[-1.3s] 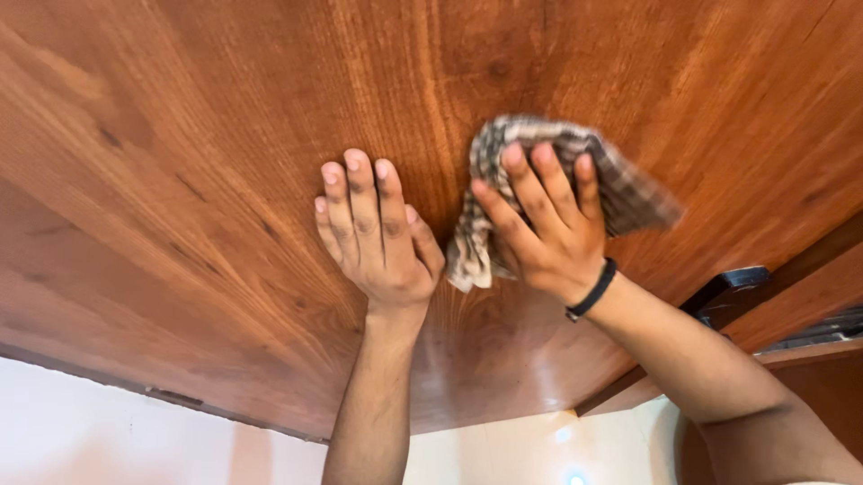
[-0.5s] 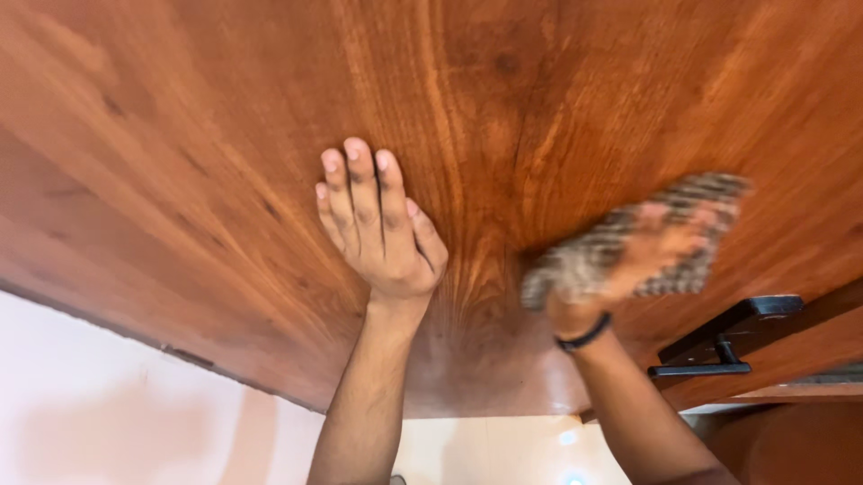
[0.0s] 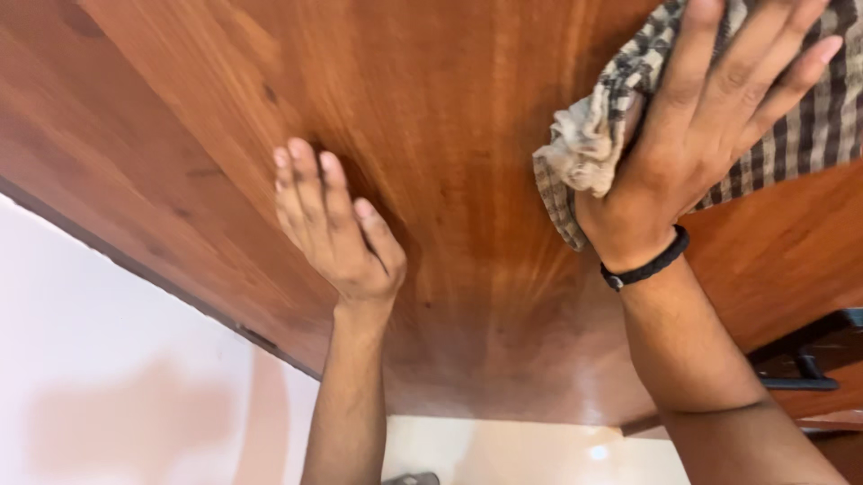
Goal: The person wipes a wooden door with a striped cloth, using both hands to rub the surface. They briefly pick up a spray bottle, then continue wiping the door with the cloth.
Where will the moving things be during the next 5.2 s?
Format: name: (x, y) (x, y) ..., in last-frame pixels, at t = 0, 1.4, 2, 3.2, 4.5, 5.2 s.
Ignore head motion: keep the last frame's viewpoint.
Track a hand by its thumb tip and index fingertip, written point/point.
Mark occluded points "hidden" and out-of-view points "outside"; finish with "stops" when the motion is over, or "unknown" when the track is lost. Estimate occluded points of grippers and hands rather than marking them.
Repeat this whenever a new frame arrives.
striped checkered cloth: (701, 121) (507, 211) (569, 260) (570, 161) (406, 132) (337, 219)
left hand: (354, 199)/(322, 153) (348, 202)/(332, 154) (349, 202)/(333, 154) (279, 212)/(238, 165) (432, 171)/(399, 133) (375, 189)/(309, 151)
right hand: (611, 101)/(678, 15) (506, 198)/(497, 159) (528, 269)/(578, 223) (479, 161)/(501, 86) (465, 241)/(493, 143) (464, 297)/(496, 166)

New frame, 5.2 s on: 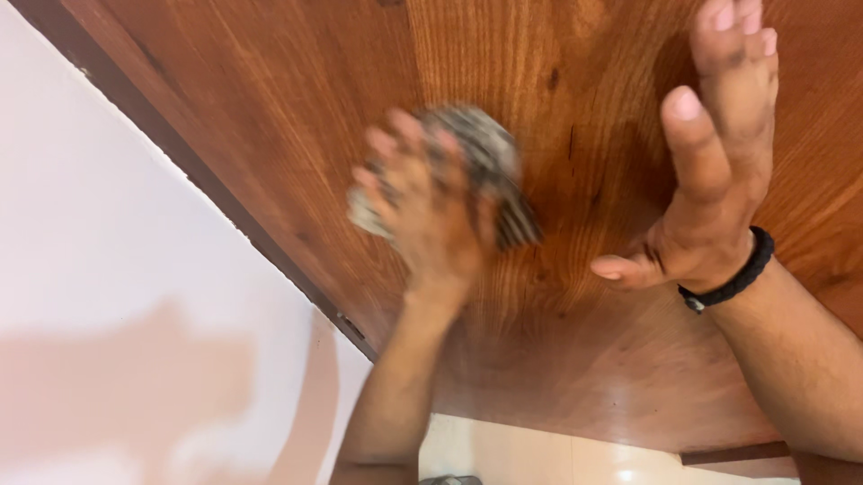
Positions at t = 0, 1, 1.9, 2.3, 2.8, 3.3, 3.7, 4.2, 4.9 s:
striped checkered cloth: (448, 178) (370, 192) (255, 121) (276, 155) (205, 113) (226, 77) (258, 198) (368, 263) (381, 283)
left hand: (487, 150)/(434, 100) (404, 195)/(354, 168) (328, 110)/(235, 60) (337, 131)/(234, 74) (255, 100)/(136, 60) (262, 52)/outside (296, 169)/(183, 140) (382, 248)/(316, 231) (382, 263)/(311, 279)
right hand: (593, 266)/(681, 106) (528, 239)/(570, 83) (470, 264)/(459, 128) (456, 259)/(425, 132) (406, 250)/(343, 152) (417, 236)/(354, 120) (394, 239)/(344, 107) (427, 252)/(360, 163) (447, 271)/(378, 206)

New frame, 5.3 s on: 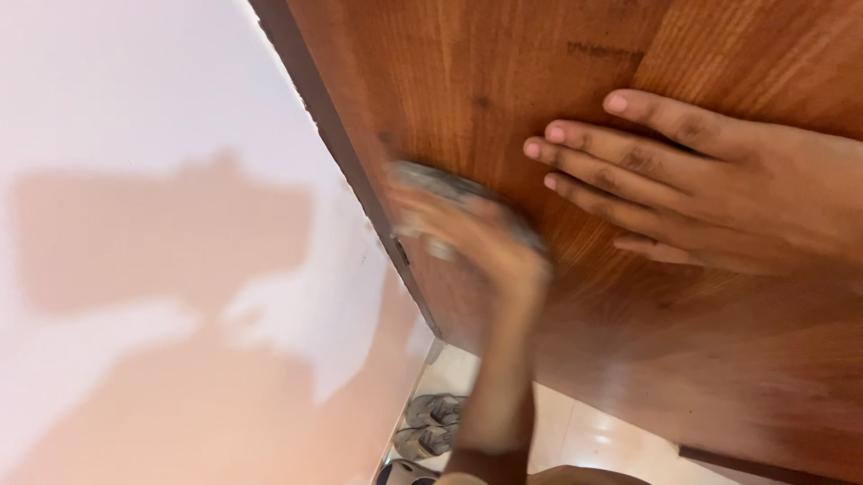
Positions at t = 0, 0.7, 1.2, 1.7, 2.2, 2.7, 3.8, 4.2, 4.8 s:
striped checkered cloth: (462, 212) (498, 90) (467, 21) (566, 9) (579, 132) (586, 232) (587, 237) (664, 342) (720, 444)
left hand: (488, 208)/(412, 191) (539, 97)/(454, 60) outside (754, 39)/outside (590, 126)/(540, 80) (592, 236)/(547, 201) (592, 251)/(578, 202) (647, 326)/(660, 298) (709, 419)/(735, 401)
right hand: (621, 234)/(571, 157) (729, 236)/(681, 151) (856, 237)/(830, 205) (817, 222)/(798, 204) (701, 205)/(667, 172) (778, 232)/(752, 197) (780, 280)/(788, 240) outside outside

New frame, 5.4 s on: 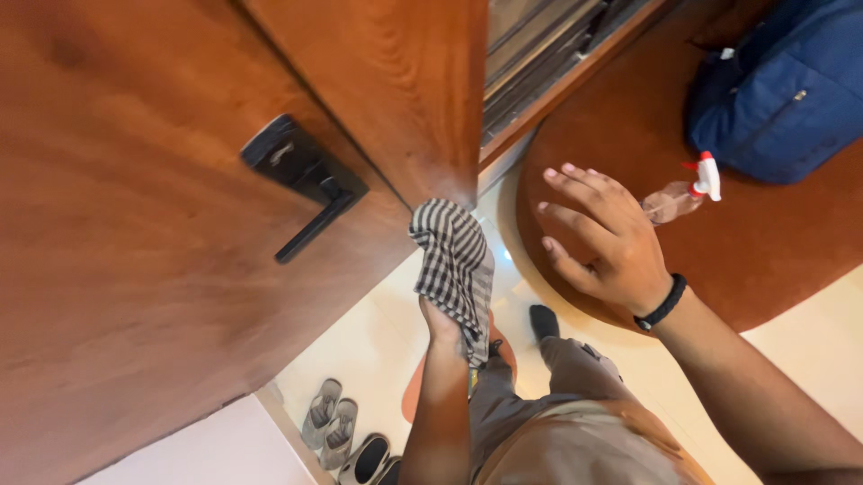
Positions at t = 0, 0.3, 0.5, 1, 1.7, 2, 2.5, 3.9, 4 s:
striped checkered cloth: (453, 269) (498, 261) (533, 257) (566, 270) (490, 257) (444, 271) (291, 315) (237, 333) (239, 334)
clear spray bottle with red and white nozzle: (678, 198) (678, 198) (678, 198) (654, 229) (543, 216) (513, 228) (434, 211) (382, 224) (387, 229)
left hand: (433, 237)/(428, 240) (482, 249)/(496, 234) (516, 249)/(528, 237) (547, 260)/(559, 253) (473, 237)/(481, 216) (419, 241)/(425, 229) (250, 299)/(250, 273) (192, 330)/(192, 296) (193, 329)/(192, 295)
right hand: (550, 238)/(547, 207) (641, 215)/(648, 185) (691, 201)/(706, 167) (691, 203)/(703, 200) (588, 197)/(599, 184) (532, 197)/(549, 191) (420, 214)/(444, 192) (327, 241)/(367, 206) (333, 233)/(369, 206)

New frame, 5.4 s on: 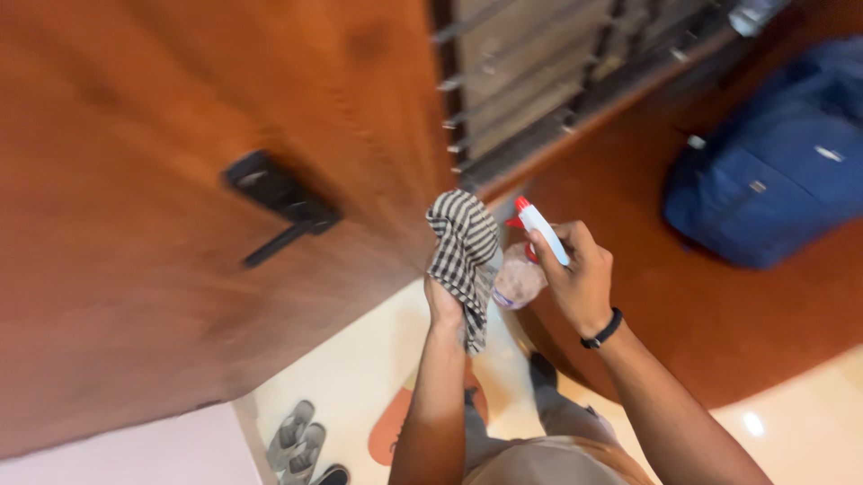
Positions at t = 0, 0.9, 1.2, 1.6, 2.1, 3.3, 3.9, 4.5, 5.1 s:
striped checkered cloth: (462, 259) (545, 298) (547, 294) (540, 269) (420, 284) outside (320, 176) (493, 226) (313, 195)
clear spray bottle with red and white nozzle: (525, 264) (632, 247) (634, 244) (638, 216) stops
left hand: (448, 233)/(466, 213) (524, 293)/(538, 282) (524, 289)/(538, 279) (522, 251)/(547, 242) (402, 246)/(435, 223) outside (295, 171)/(273, 137) (466, 199)/(508, 185) (266, 191)/(291, 140)
right hand: (535, 237)/(551, 239) (629, 257)/(645, 259) (637, 256)/(653, 254) (648, 227)/(637, 215) (593, 189)/(501, 229) (169, 20)/outside (392, 110)/(380, 55) (621, 228)/(586, 208) (470, 113)/(427, 107)

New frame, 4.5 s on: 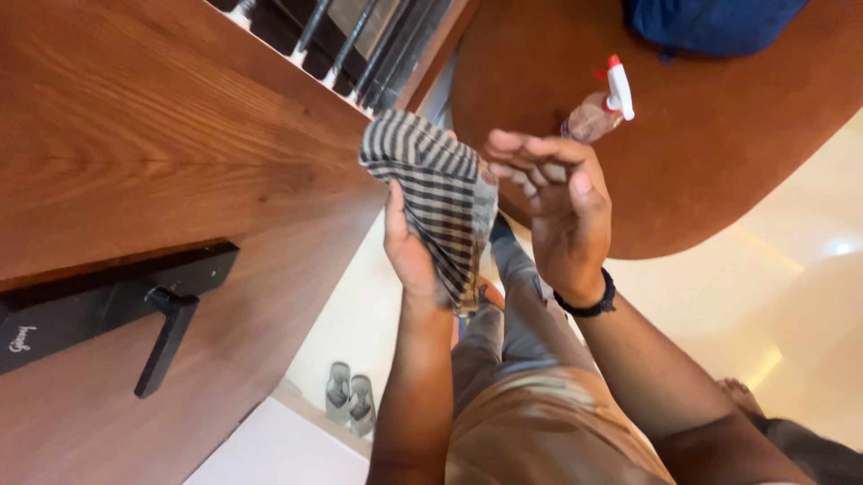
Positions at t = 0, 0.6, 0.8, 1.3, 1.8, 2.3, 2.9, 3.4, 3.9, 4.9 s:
striped checkered cloth: (434, 199) (184, 296) outside outside hidden hidden outside outside outside outside
left hand: (390, 179)/(434, 141) (117, 324)/(113, 239) outside unknown
right hand: (582, 177)/(533, 157) (303, 161)/(244, 158) outside unknown

